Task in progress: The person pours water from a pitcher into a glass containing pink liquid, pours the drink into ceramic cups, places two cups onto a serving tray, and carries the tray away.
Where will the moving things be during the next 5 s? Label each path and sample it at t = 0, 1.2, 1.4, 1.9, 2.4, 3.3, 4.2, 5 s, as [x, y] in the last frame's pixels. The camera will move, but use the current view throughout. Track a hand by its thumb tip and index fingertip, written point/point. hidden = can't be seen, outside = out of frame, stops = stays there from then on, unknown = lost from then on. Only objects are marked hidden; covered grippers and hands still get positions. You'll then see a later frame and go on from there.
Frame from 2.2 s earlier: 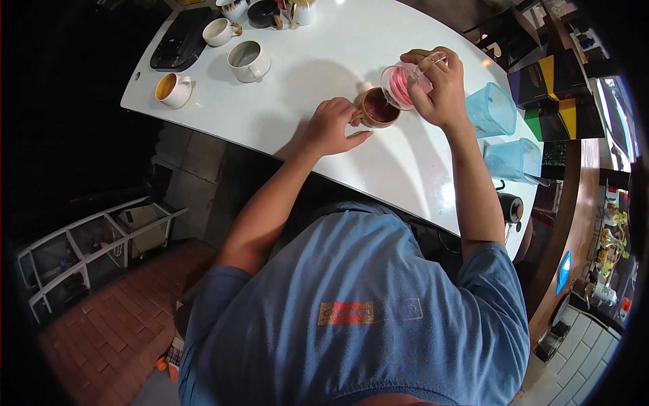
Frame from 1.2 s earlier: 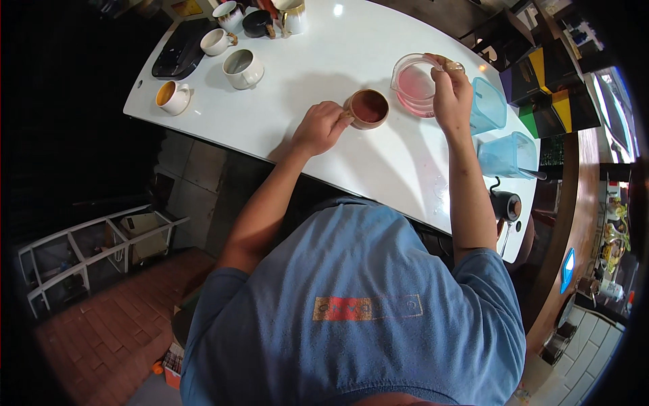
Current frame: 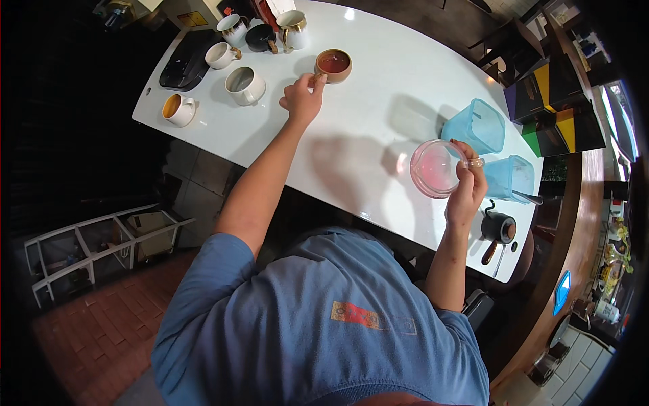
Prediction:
clear glass server with handle: [438, 168] [433, 173] [434, 173] [429, 159] [429, 185] [453, 209] [438, 129] [402, 99]
white cup with brown handle: [219, 56] [227, 55] [222, 53] [213, 41] [353, 149] [378, 140] [377, 126] [377, 126]
left hand: [325, 74]/[316, 80] [238, 64]/[216, 45] [231, 60]/[211, 45] [233, 51]/[206, 17] [342, 167]/[370, 129] [367, 153]/[394, 125] [353, 136]/[354, 121] [356, 136]/[356, 123]
right hand: [460, 162]/[453, 144] [459, 174]/[457, 150] [461, 173]/[459, 148] [456, 157]/[454, 133] [454, 184]/[447, 168] [474, 211]/[472, 191] [454, 119]/[452, 103] [410, 88]/[409, 75]

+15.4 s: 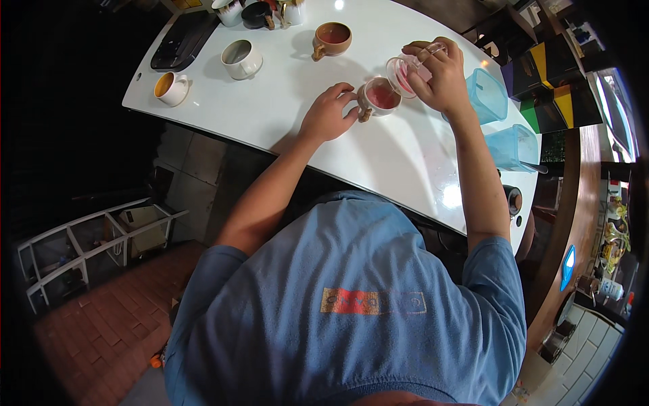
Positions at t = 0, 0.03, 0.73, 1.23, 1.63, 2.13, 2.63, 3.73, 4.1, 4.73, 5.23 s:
clear glass server with handle: [408, 75] [408, 75] [403, 78] [402, 75] [401, 73] [397, 72] [404, 65] [336, 10] [343, 12] stops
right hand: [412, 69]/[407, 49] [411, 70]/[407, 49] [404, 72]/[403, 53] [407, 67]/[400, 47] [405, 65]/[397, 45] [401, 65]/[393, 45] [413, 50]/[409, 40] [338, 0]/outside [343, 3]/outside outside [346, 1]/outside

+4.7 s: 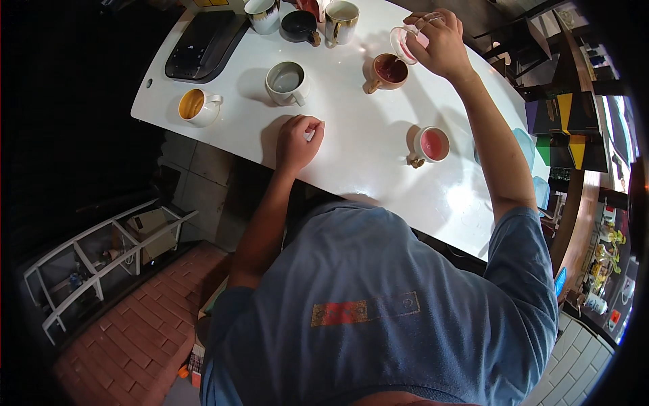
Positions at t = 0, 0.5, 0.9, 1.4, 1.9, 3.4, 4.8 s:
clear glass server with handle: [409, 43] [407, 44] [407, 43] [437, 61] [466, 117] [471, 130] [491, 120]
left hand: [322, 122]/[317, 124] [320, 121]/[316, 123] [320, 120]/[316, 122] [321, 122]/[317, 124] [370, 125]/[366, 125] [367, 122]/[364, 121] [368, 120]/[363, 118]
right hand: [411, 33]/[410, 21] [409, 35]/[408, 23] [409, 35]/[407, 22] [447, 47]/[450, 46] [479, 111]/[478, 98] [469, 135]/[466, 114] [488, 135]/[483, 118]

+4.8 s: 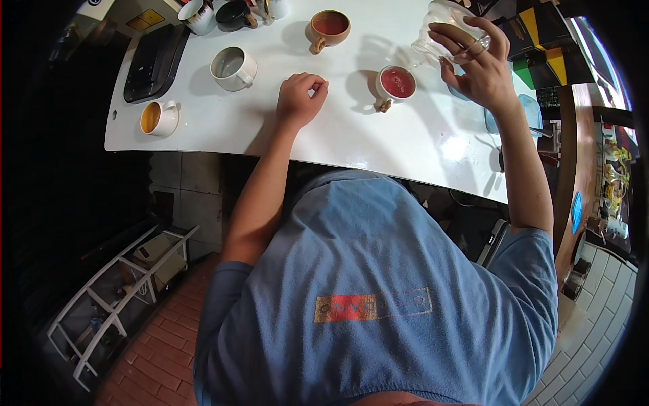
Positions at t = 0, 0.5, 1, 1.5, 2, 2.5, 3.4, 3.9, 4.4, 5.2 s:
clear glass server with handle: [444, 36] [447, 32] [424, 44] [425, 47] [425, 42] [437, 35] [415, 36] [416, 45] [425, 43] [428, 44]
right hand: [448, 54]/[433, 34] [452, 50]/[435, 27] [429, 66]/[415, 47] [427, 69]/[414, 52] [420, 70]/[410, 49] [450, 30]/[450, 17] [430, 26]/[430, 19] [435, 33]/[431, 29] [451, 36]/[445, 36] [449, 65]/[444, 62]

